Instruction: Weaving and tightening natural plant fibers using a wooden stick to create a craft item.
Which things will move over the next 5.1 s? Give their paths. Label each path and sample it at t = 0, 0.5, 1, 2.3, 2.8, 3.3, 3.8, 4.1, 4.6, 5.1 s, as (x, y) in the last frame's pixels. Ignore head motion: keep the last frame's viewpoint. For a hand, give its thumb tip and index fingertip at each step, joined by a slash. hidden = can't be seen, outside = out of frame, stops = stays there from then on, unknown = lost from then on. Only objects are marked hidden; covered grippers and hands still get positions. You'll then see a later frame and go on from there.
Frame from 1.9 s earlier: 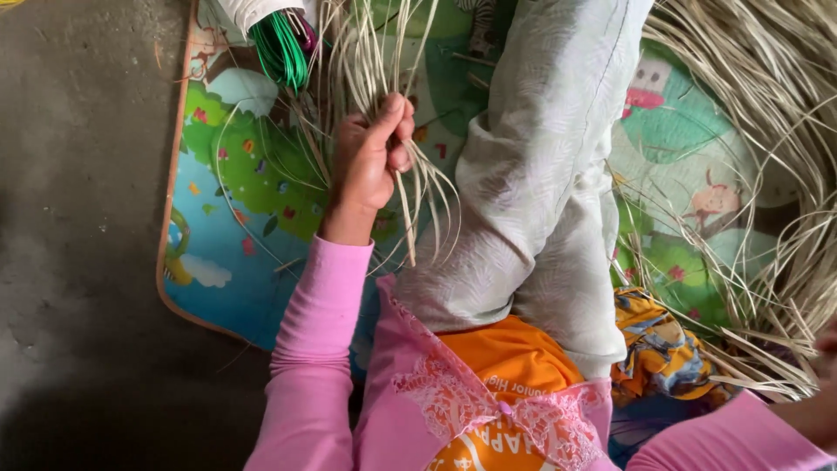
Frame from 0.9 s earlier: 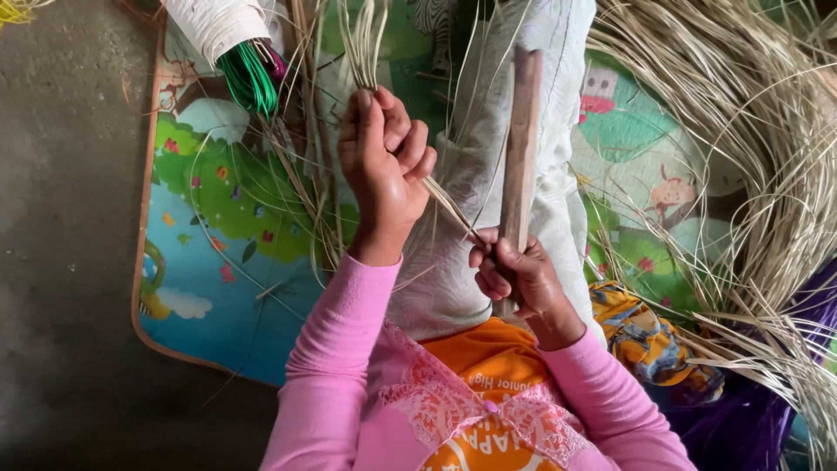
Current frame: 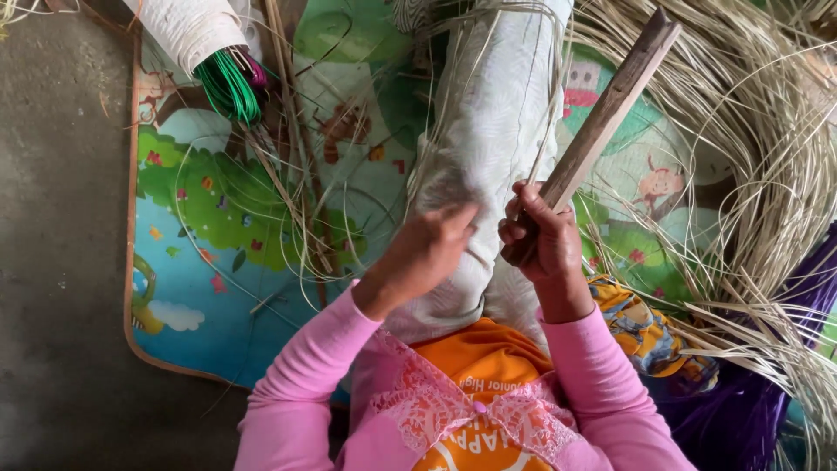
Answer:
flat wooden stick: (596, 131) (599, 122) (584, 138) (558, 100) (581, 98) (583, 107) (612, 83) (595, 59) (632, 85) (672, 113)
small bunch of pale plant fibers: (544, 137) (538, 132) (535, 129) (480, 202) (502, 188) (507, 170) (497, 202) (500, 190) (575, 201) (566, 90)
left hand: (469, 233)/(479, 221) (488, 223)/(472, 157) (455, 211)/(454, 207) (458, 214)/(453, 220) (488, 263)/(469, 279) (483, 215)/(460, 232) (460, 247)/(465, 238) (475, 263)/(445, 280) (335, 209)/(302, 231) (437, 189)/(431, 200)
right hand: (527, 188)/(521, 189) (510, 189)/(505, 188) (505, 189)/(503, 191) (467, 214)/(477, 229) (490, 194)/(487, 208) (487, 183)/(486, 204) (537, 137)/(524, 159) (537, 117)/(518, 140) unknown

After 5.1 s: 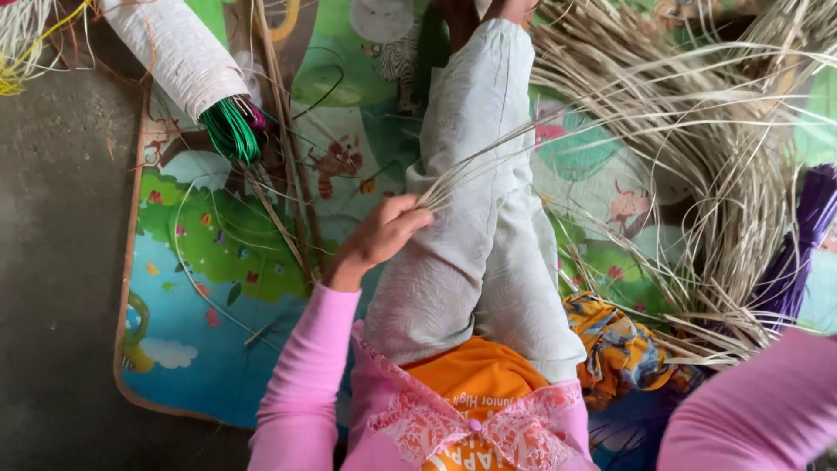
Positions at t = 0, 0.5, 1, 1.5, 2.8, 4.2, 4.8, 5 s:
flat wooden stick: (624, 146) (663, 169) (442, 144) (498, 134) (437, 159) (658, 150) (428, 236) (520, 163)
small bunch of pale plant fibers: (536, 131) (526, 173) (534, 187) (521, 175) (497, 205) (507, 213) (497, 196) (472, 222)
left hand: (428, 218)/(422, 229) (461, 226)/(449, 241) (458, 239)/(455, 256) (477, 239)/(465, 258) (454, 255)/(445, 271) (432, 241)/(424, 262) (443, 250)/(433, 260) (454, 247)/(443, 261)

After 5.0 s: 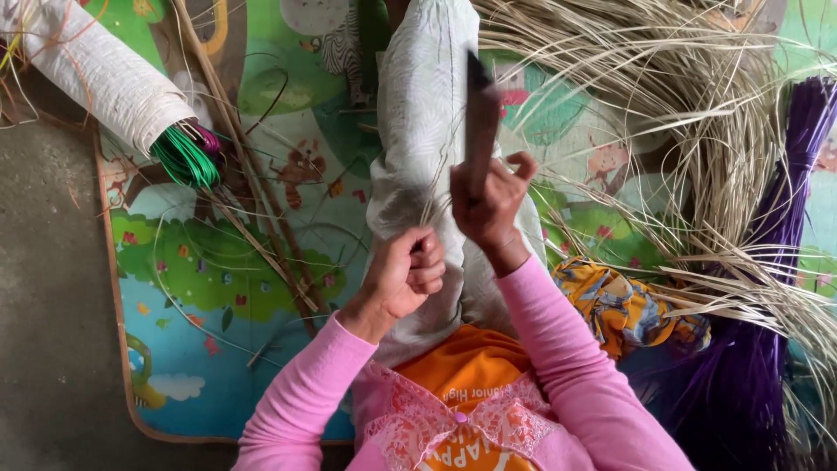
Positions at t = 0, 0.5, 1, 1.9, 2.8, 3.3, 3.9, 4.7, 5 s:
flat wooden stick: (480, 131) (750, 73) (454, 128) (598, 85) (441, 121) (401, 150) (545, 106) (410, 174) (481, 126)
small bunch of pale plant fibers: (442, 203) (480, 187) (454, 220) (468, 200) (449, 237) (433, 245) (486, 248) (433, 263) (466, 265)
left hand: (431, 231)/(421, 248) (394, 258)/(379, 281) (431, 255)/(423, 276) (395, 272)/(390, 298) (460, 243)/(451, 247) (434, 256)/(426, 268) (461, 278)/(453, 292) (449, 269)/(442, 280) (454, 290)/(444, 306)
right hand: (457, 163)/(467, 184) (690, 107)/(670, 133) (483, 212)/(472, 228) (575, 136)/(573, 153) (457, 208)/(467, 225) (433, 220)/(445, 229) (533, 170)/(540, 189) (435, 244)/(445, 252) (489, 192)/(495, 201)

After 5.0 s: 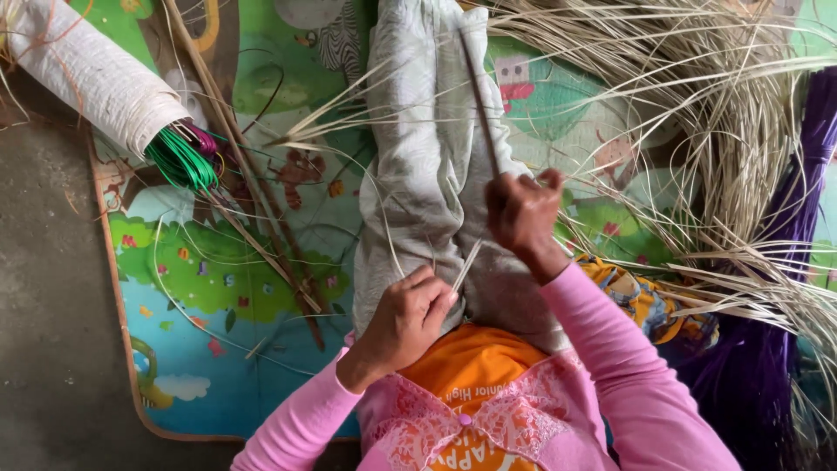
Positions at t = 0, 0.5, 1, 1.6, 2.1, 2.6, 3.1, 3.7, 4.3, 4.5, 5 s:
flat wooden stick: (483, 118) (662, 63) (440, 257) (725, 59) (387, 181) (611, 69) (398, 164) (393, 167) (393, 165) (392, 159) (574, 79)
small bunch of pale plant fibers: (468, 264) (503, 247) (428, 266) (488, 256) (426, 267) (474, 253) (501, 216) (507, 219) (509, 218) (509, 218) (489, 244)
left hand: (455, 292)/(445, 308) (425, 305)/(420, 316) (430, 261)/(425, 272) (409, 311)/(410, 316) (430, 283)/(437, 271) (385, 332)/(377, 346) (354, 243)/(360, 218) (420, 277)/(426, 279) (413, 269)/(415, 276) (427, 263)/(424, 274) (447, 291)/(440, 303)
right hand: (492, 187)/(498, 196) (630, 121)/(619, 136) (433, 264)/(438, 243) (679, 110)/(659, 134) (430, 258)/(436, 259) (593, 125)/(588, 148) (433, 225)/(438, 240) (425, 235)/(435, 239) (427, 235)/(437, 235) (430, 229)/(440, 232) (568, 146)/(566, 161)

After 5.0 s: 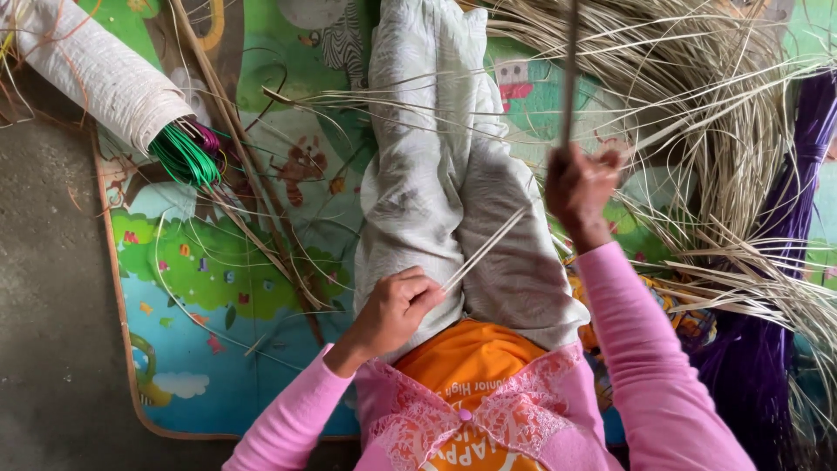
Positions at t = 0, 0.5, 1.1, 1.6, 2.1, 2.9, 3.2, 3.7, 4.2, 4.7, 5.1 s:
flat wooden stick: (569, 85) (508, 120) (506, 95) (620, 76) (408, 234) (628, 68) (372, 183) (589, 66) (530, 89) (449, 122) (428, 129)
small bunch of pale plant fibers: (487, 246) (460, 255) (477, 253) (488, 238) (435, 277) (464, 245) (482, 221) (465, 256) (383, 227) (452, 218) (445, 225)
left hand: (446, 291)/(439, 304) (440, 275)/(434, 286) (458, 287)/(449, 305) (418, 291)/(418, 305) (424, 266)/(425, 275) (405, 308)/(407, 317) (424, 278)/(423, 288) (373, 336)/(364, 358) (304, 258)/(295, 229) (456, 232)/(453, 236) (440, 238)/(444, 250)
right hand: (563, 151)/(562, 165) (529, 188)/(528, 188) (512, 170)/(514, 179) (582, 144)/(581, 157) (427, 253)/(429, 244) (598, 130)/(584, 143) (410, 260)/(422, 267) (571, 140)/(564, 148) (512, 149)/(506, 169) (457, 189)/(467, 210) (450, 199)/(460, 219)

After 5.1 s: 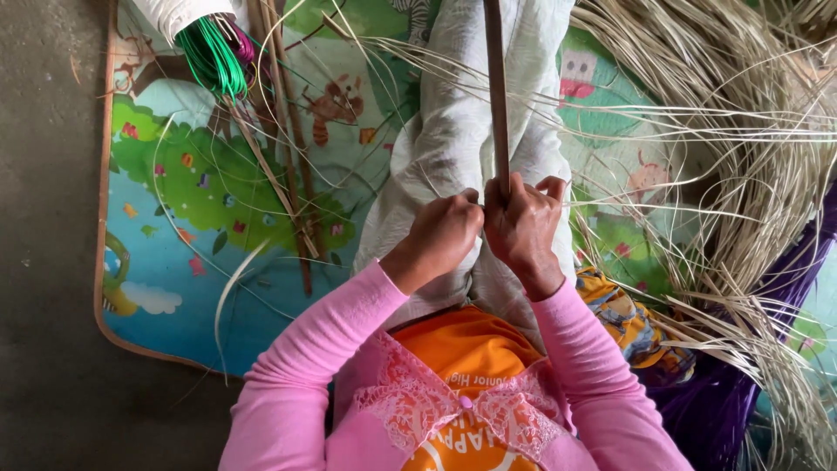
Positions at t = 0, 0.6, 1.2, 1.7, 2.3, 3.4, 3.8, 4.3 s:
flat wooden stick: (498, 102) (508, 101) (658, 93) (775, 129) (489, 214) (806, 199) (498, 140) (751, 97)
small bunch of pale plant fibers: (480, 207) (484, 214) (526, 240) (519, 255) (462, 252) (487, 247) (472, 254) (466, 250)
left hand: (468, 219)/(468, 232) (472, 226)/(471, 235) (486, 264)/(468, 279) (402, 303)/(389, 312) (452, 255)/(453, 265) (344, 279)/(343, 292) (469, 263)/(462, 272) (308, 301)/(296, 311)
right hand: (498, 182)/(501, 205) (501, 180)/(506, 201) (616, 156)/(611, 176) (734, 162)/(710, 175) (478, 254)/(474, 265) (802, 176)/(795, 176) (477, 226)/(484, 242) (682, 170)/(658, 194)

